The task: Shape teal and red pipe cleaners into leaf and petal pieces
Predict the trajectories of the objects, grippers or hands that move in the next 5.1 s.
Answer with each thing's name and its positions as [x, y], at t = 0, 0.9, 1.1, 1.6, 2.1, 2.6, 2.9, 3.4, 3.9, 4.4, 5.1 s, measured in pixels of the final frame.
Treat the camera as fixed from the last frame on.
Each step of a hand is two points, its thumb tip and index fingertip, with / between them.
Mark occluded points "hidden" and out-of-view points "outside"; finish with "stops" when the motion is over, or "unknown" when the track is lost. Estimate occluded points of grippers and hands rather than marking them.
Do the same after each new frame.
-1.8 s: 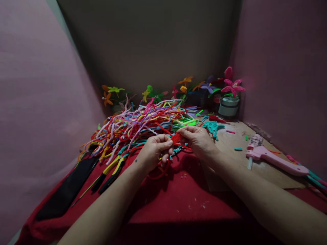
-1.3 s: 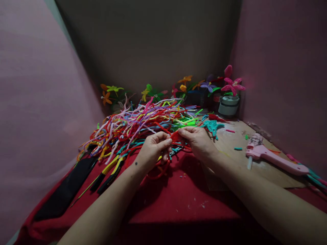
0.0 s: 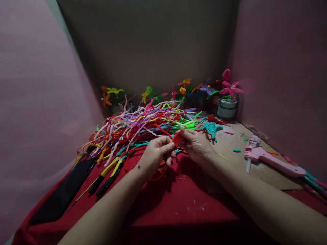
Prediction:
red pipe cleaner petal: [177, 140] [177, 140] [174, 134] [169, 141] [168, 141] [171, 145] [172, 146] [175, 134] [175, 135] [176, 138] [184, 128]
left hand: [175, 143]/[174, 148] [178, 146]/[175, 151] [176, 141]/[175, 149] [171, 139]/[172, 138] [170, 139]/[171, 141] [173, 143]/[174, 147] [172, 142]/[172, 143] [174, 142]/[173, 148] [175, 145]/[172, 150] [173, 147]/[173, 151] [154, 166]/[157, 165]
right hand: [180, 130]/[179, 134] [173, 138]/[175, 142] [174, 137]/[171, 143] [168, 146]/[172, 154] [167, 149]/[171, 156] [173, 153]/[174, 156] [171, 154]/[174, 157] [173, 141]/[173, 142] [175, 141]/[176, 144] [176, 145]/[179, 148] [181, 133]/[184, 135]

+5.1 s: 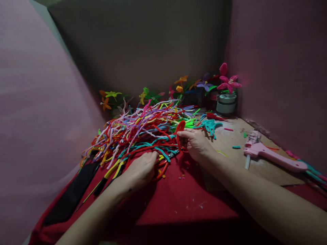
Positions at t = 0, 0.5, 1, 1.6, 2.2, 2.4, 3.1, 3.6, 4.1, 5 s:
red pipe cleaner petal: [180, 129] [187, 122] [186, 121] [182, 126] [185, 124] [185, 125] [175, 140] [215, 136] [218, 135] [215, 137]
scissors with red and yellow handles: [161, 165] [159, 159] [144, 169] [165, 148] [175, 141] [174, 142] [165, 157] [171, 171] stops
teal pipe cleaner leaf: hidden hidden hidden hidden hidden hidden hidden hidden [182, 142] [184, 133]
left hand: [154, 167]/[157, 166] [161, 167]/[166, 158] [146, 171]/[154, 169] [165, 149]/[171, 143] [170, 142]/[171, 134] [169, 144]/[171, 137] [160, 159]/[163, 156] [167, 175]/[167, 172] [178, 144]/[178, 145] [185, 136]/[181, 141]
right hand: [178, 134]/[180, 135] [185, 126]/[188, 127] [185, 125]/[188, 126] [180, 131]/[180, 130] [183, 126]/[186, 122] [183, 128]/[187, 125] [174, 145]/[178, 140] [211, 141]/[213, 140] [210, 143]/[212, 142] [203, 144]/[205, 143]

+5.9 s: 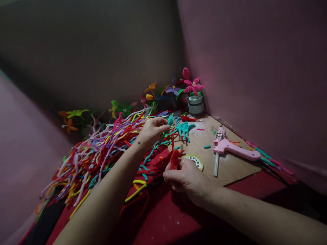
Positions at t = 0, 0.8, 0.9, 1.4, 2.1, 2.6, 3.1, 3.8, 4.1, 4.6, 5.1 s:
red pipe cleaner petal: [175, 160] [171, 168] [171, 167] [175, 160] [156, 158] [151, 158] [157, 158] [161, 158] [161, 156] [156, 156] [152, 162]
teal pipe cleaner leaf: [170, 122] [180, 123] [180, 124] hidden hidden hidden hidden hidden hidden hidden hidden
left hand: [172, 127]/[170, 127] [178, 130]/[177, 128] [177, 130]/[178, 128] [167, 136]/[167, 138] [155, 167]/[151, 179] [149, 167]/[148, 178] [153, 172]/[152, 179] [154, 174]/[152, 181] [151, 177]/[148, 187] [147, 167]/[147, 175] [152, 168]/[149, 178]
right hand: [165, 176]/[169, 177] [166, 188]/[166, 185] [167, 188]/[165, 183] [168, 161]/[167, 164] [146, 152]/[142, 157] [149, 150]/[143, 153] [144, 162]/[145, 155] [155, 154]/[153, 149] [153, 154]/[154, 150] [153, 149]/[155, 153] [148, 155]/[145, 162]

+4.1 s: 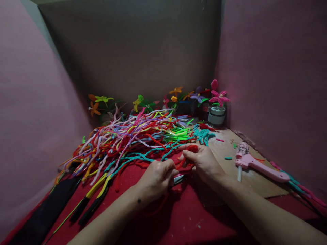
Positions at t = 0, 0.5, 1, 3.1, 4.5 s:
red pipe cleaner petal: [185, 155] [182, 153] [177, 158] [221, 134] [221, 134]
left hand: [176, 173]/[173, 181] [176, 161]/[174, 170] [178, 163]/[174, 173] [192, 138]/[192, 141] [138, 150]/[141, 150]
right hand: [182, 151]/[180, 148] [184, 145]/[183, 150] [180, 150]/[174, 156] unknown

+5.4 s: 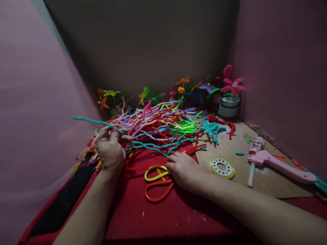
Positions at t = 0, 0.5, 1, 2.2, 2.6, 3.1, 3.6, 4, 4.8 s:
long teal pipe cleaner: [117, 129] [96, 122] [111, 102] [171, 132] [170, 129] [185, 136] [183, 135] [179, 145] [178, 149]
left hand: [118, 128]/[118, 127] [97, 121]/[98, 119] [119, 109]/[123, 106] [142, 135]/[145, 135] [141, 133]/[141, 136] [146, 136]/[144, 139] [160, 138]/[160, 130] [179, 150]/[177, 147] [178, 152]/[180, 157]
right hand: [170, 170]/[169, 171] [169, 169]/[169, 171] [170, 170]/[169, 171] [200, 121]/[193, 128] [212, 111]/[206, 120] [196, 123]/[196, 120] [183, 136]/[183, 135] [179, 143]/[180, 142] [179, 146]/[180, 144]

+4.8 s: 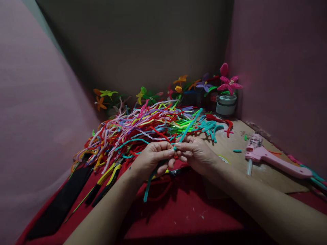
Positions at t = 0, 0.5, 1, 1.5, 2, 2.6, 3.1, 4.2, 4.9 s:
scissors with red and yellow handles: [166, 177] [166, 177] [166, 176] [166, 158] [169, 154] [170, 154] [169, 153] [171, 155] [168, 177]
long teal pipe cleaner: [175, 148] [178, 141] [186, 133] [184, 136] [186, 136] [184, 136] [184, 137] [186, 138] [199, 131]
left hand: [176, 150]/[178, 156] [165, 148]/[166, 155] [157, 180]/[161, 178] [156, 165]/[163, 151] [158, 160]/[161, 157] [159, 159]/[161, 156] [158, 160]/[161, 157] [160, 162]/[162, 161] [160, 181]/[164, 180]
right hand: [176, 145]/[178, 143] [181, 137]/[182, 137] [186, 133]/[187, 131] [184, 136]/[185, 135] [184, 140]/[186, 135] [183, 141]/[184, 135] [183, 142]/[184, 133] [183, 142]/[185, 134] [188, 137]/[190, 130]

